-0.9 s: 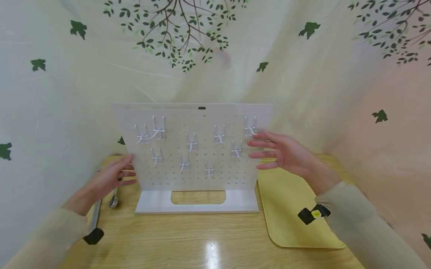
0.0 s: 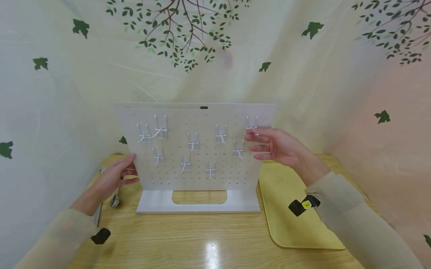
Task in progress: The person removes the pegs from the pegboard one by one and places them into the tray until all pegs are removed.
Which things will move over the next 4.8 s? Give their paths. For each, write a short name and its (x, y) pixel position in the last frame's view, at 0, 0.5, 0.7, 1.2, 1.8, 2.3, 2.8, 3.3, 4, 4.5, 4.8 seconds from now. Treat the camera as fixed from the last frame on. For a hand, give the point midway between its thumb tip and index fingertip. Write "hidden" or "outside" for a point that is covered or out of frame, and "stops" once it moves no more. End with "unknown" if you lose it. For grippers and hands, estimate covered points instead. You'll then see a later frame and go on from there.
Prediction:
short white peg hook: (252, 127) (252, 127) (252, 127) (252, 125) (277, 128) (289, 139) (278, 155) (274, 163) (271, 170) stops
right hand: (250, 132) (251, 132) (251, 132) (248, 132) (268, 137) (284, 147) (276, 161) (272, 168) (271, 172) stops

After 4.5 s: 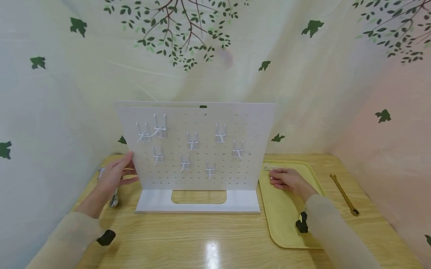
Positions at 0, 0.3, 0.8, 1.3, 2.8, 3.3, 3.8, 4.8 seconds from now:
right hand: (270, 172) (271, 172) (271, 172) (270, 171) (241, 137) (223, 140) stops

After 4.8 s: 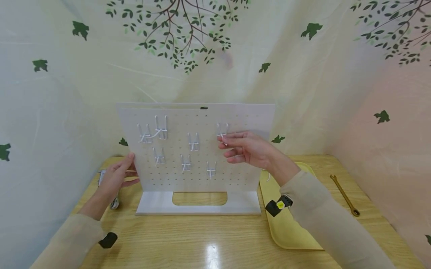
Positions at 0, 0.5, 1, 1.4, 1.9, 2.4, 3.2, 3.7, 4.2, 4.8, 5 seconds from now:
short white peg hook: (222, 134) (232, 130) (270, 129) (294, 136) (295, 152) (286, 164) (284, 169) stops
right hand: (221, 141) (232, 138) (270, 139) (292, 145) (294, 157) (284, 169) (283, 173) (284, 173) (284, 174) stops

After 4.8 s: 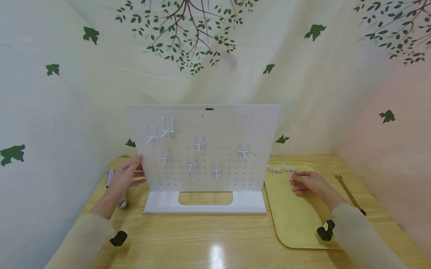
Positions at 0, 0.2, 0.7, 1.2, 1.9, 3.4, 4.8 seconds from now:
right hand: (292, 176) (292, 175) (282, 158) (259, 142) (208, 148) (195, 149) (193, 149)

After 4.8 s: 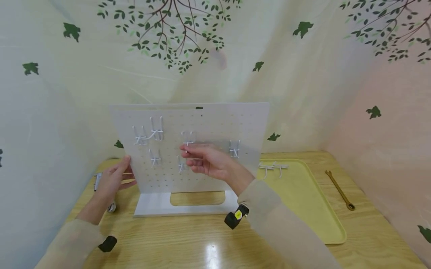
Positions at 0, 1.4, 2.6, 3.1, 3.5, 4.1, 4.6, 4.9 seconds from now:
short white peg hook: (189, 141) (236, 139) (299, 155) (297, 163) (295, 169) stops
right hand: (184, 149) (231, 150) (297, 162) (294, 168) (292, 173) stops

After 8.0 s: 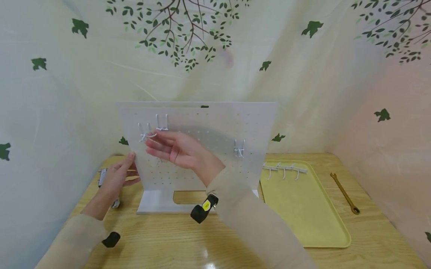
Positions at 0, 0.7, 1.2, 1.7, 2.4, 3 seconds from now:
long white peg hook: (162, 129) (161, 128) (157, 130) (170, 130) (227, 137) (273, 155)
right hand: (153, 132) (154, 133) (151, 134) (166, 135) (221, 145) (267, 162)

